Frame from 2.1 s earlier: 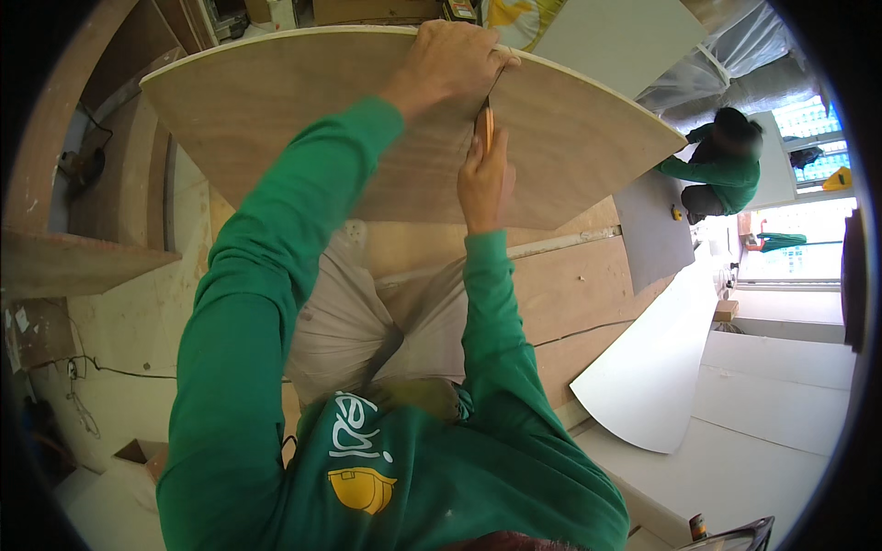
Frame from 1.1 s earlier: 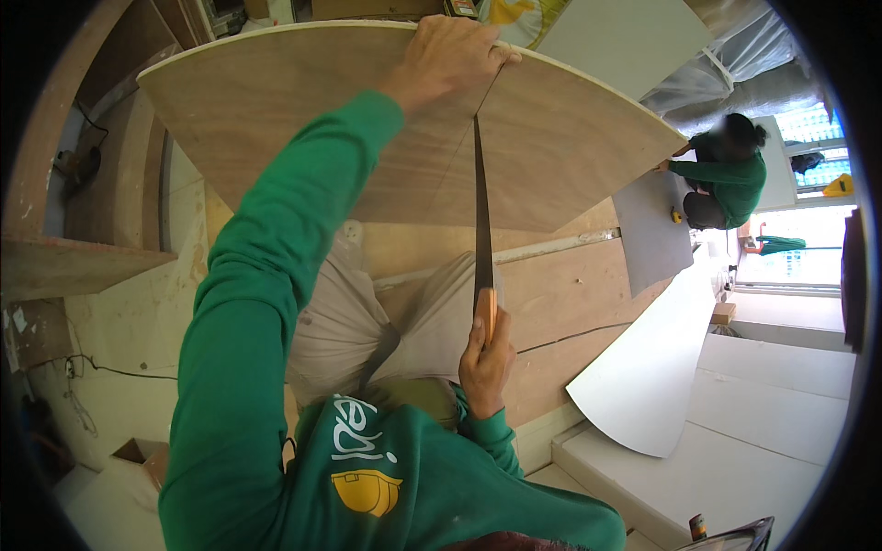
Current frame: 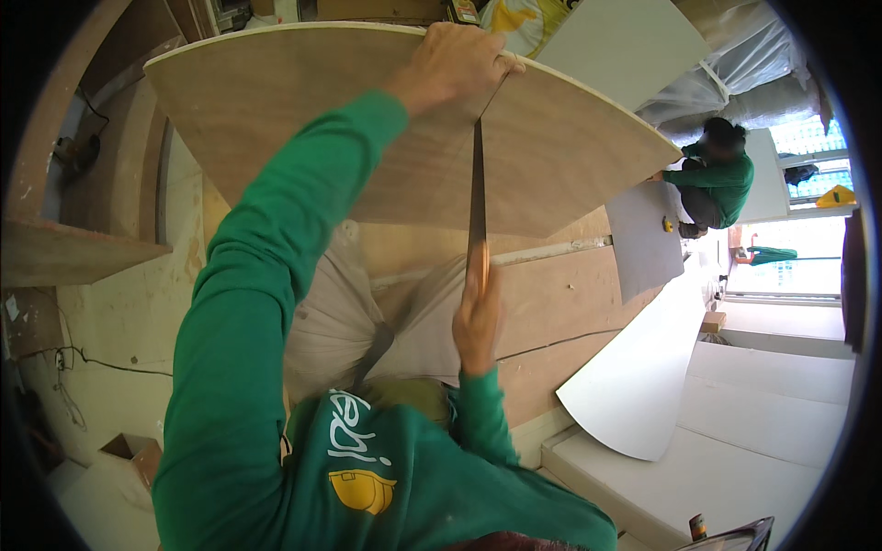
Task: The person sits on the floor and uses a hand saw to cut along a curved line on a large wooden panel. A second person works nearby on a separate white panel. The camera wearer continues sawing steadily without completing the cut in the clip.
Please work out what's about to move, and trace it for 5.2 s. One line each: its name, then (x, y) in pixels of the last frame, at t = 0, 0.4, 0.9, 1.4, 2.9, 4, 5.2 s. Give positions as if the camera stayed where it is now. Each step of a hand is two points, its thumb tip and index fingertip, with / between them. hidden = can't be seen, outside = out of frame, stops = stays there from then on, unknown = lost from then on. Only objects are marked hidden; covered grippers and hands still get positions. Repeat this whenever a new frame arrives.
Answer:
hand saw with orange handle: (478, 227) (488, 127) (487, 147) (483, 233) (481, 152) (487, 136) (486, 134)
right hand: (472, 275)/(486, 253) (477, 155)/(489, 151) (475, 177)/(488, 171) (477, 274)/(489, 251) (471, 189)/(485, 177) (475, 161)/(487, 160) (471, 155)/(487, 147)

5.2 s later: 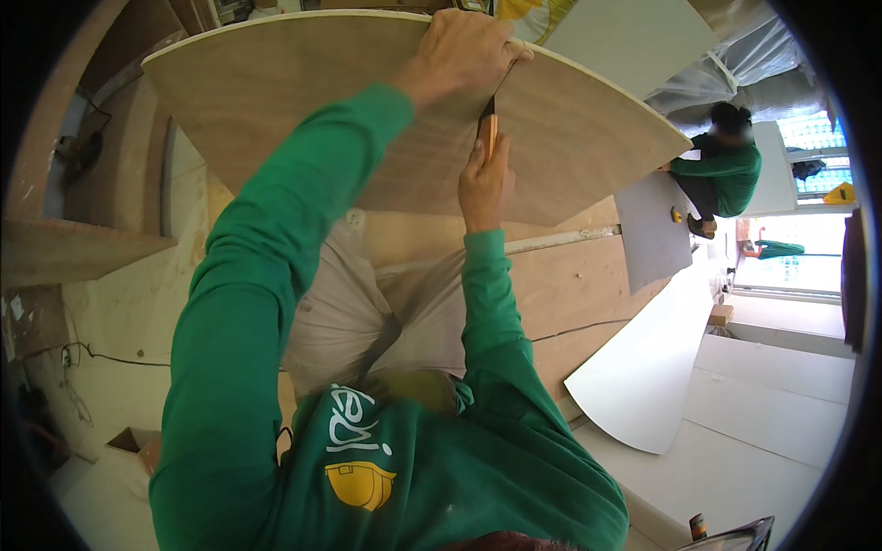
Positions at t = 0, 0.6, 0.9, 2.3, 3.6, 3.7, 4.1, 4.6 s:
hand saw with orange handle: (489, 121) (491, 114) (482, 225) (486, 238) (486, 175) (491, 124) (486, 259) (480, 236)
right hand: (474, 143)/(491, 135) (478, 143)/(496, 134) (478, 277)/(492, 256) (482, 276)/(495, 254) (483, 217)/(490, 206) (482, 145)/(487, 151) (485, 309)/(492, 290) (478, 286)/(487, 270)

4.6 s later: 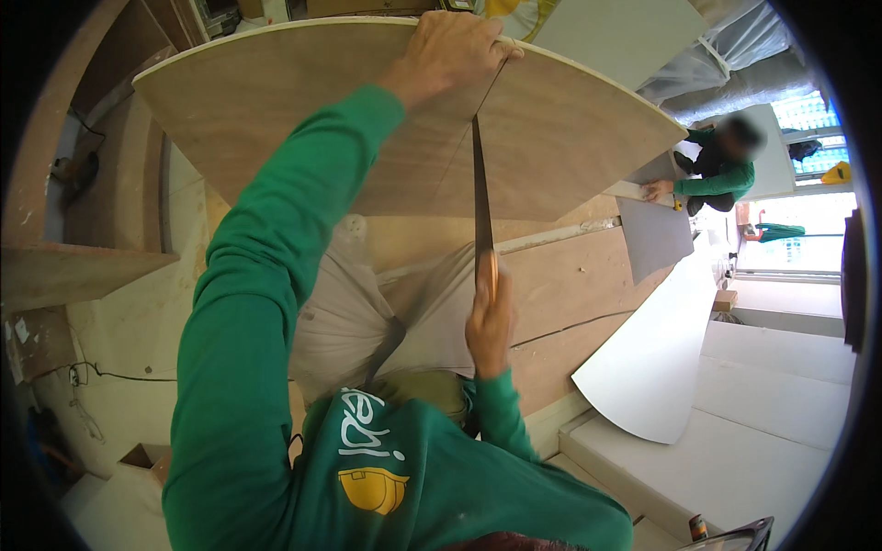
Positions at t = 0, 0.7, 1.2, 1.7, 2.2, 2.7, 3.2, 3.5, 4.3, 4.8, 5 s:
hand saw with orange handle: (484, 234) (488, 264) (483, 227) (485, 147) (483, 129) (483, 163) (488, 248) (482, 141) (481, 234) (481, 160) (488, 257)
left hand: (522, 53)/(477, 46) (527, 57)/(481, 51) (518, 44)/(489, 39) (523, 49)/(506, 39) (520, 50)/(499, 39) (523, 51)/(496, 43) (521, 48)/(494, 43) (522, 45)/(498, 38) (519, 44)/(495, 40) stops
right hand: (483, 285)/(492, 268) (487, 311)/(494, 291) (482, 274)/(490, 255) (479, 181)/(491, 173) (474, 156)/(483, 152) (477, 201)/(486, 190) (486, 300)/(496, 280) (475, 167)/(488, 162) (479, 280)/(490, 262) (476, 192)/(488, 184) (488, 306)/(494, 288)

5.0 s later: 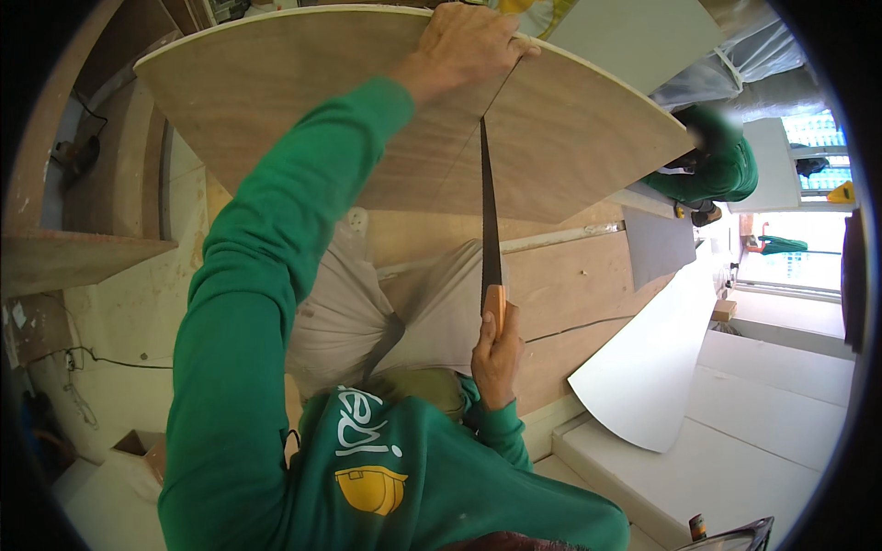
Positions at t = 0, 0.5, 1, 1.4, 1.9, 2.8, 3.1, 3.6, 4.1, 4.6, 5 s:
hand saw with orange handle: (492, 258) (485, 213) (491, 134) (492, 176) (489, 258) (493, 118) (490, 259) (486, 211) (487, 147) (489, 127) (486, 255)
right hand: (489, 307)/(496, 289) (481, 257)/(492, 243) (485, 161)/(497, 154) (484, 218)/(497, 203) (488, 312)/(493, 297) (480, 140)/(495, 130) (486, 307)/(495, 286) (480, 255)/(494, 237) (478, 177)/(494, 167) (480, 157)/(490, 154) (481, 309)/(492, 290)

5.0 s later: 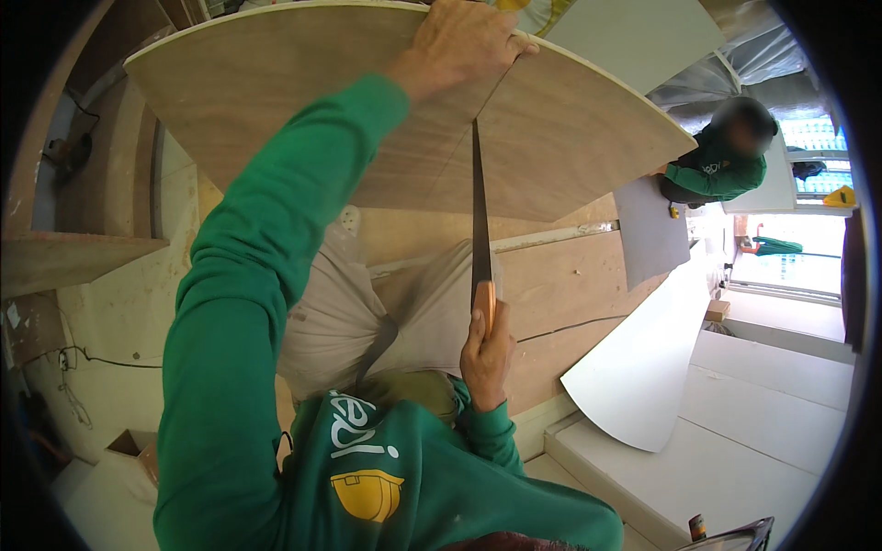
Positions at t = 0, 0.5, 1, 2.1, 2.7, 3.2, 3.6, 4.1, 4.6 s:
hand saw with orange handle: (481, 256) (482, 233) (482, 156) (489, 127) (489, 128) (485, 194) (480, 236) (479, 163) (487, 123)
left hand: (532, 45)/(502, 37) (535, 41)/(505, 37) (535, 45)/(506, 41) (546, 51)/(516, 44) (546, 53)/(516, 44) (544, 60)/(508, 45) (537, 46)/(502, 38) stops
right hand: (475, 310)/(486, 291) (480, 278)/(487, 260) (477, 189)/(492, 178) (478, 150)/(490, 146) (478, 147)/(493, 137) (477, 237)/(489, 222) (477, 282)/(487, 266) (476, 198)/(491, 184) (476, 144)/(489, 138)

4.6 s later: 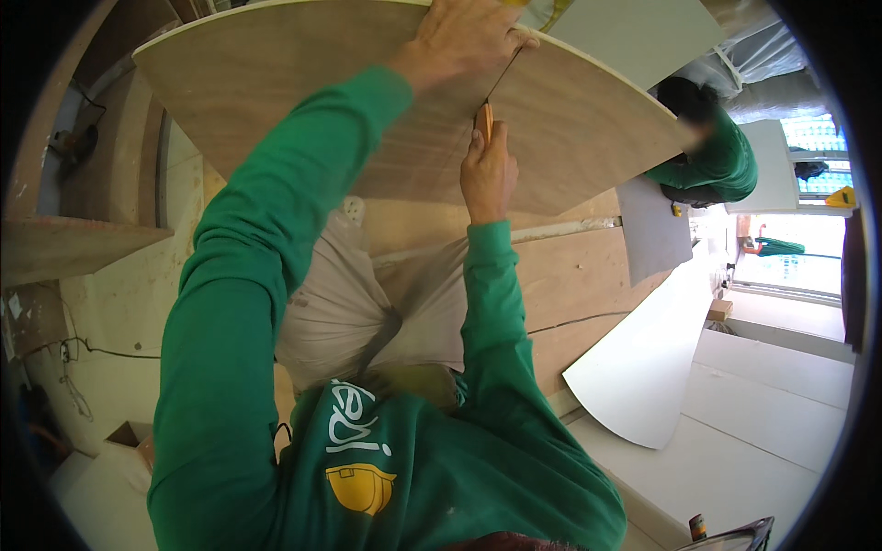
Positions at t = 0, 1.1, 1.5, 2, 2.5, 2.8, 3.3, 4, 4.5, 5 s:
hand saw with orange handle: (485, 114) (487, 139) (482, 244) (479, 191) (480, 122) (480, 248) (479, 230) (481, 251) (478, 217) (476, 153)
right hand: (475, 135)/(488, 129) (480, 169)/(490, 165) (482, 291)/(489, 274) (479, 228)/(489, 213) (475, 145)/(485, 145) (480, 299)/(489, 277) (478, 279)/(488, 259) (479, 297)/(487, 276) (476, 263)/(487, 244) (475, 184)/(487, 174)

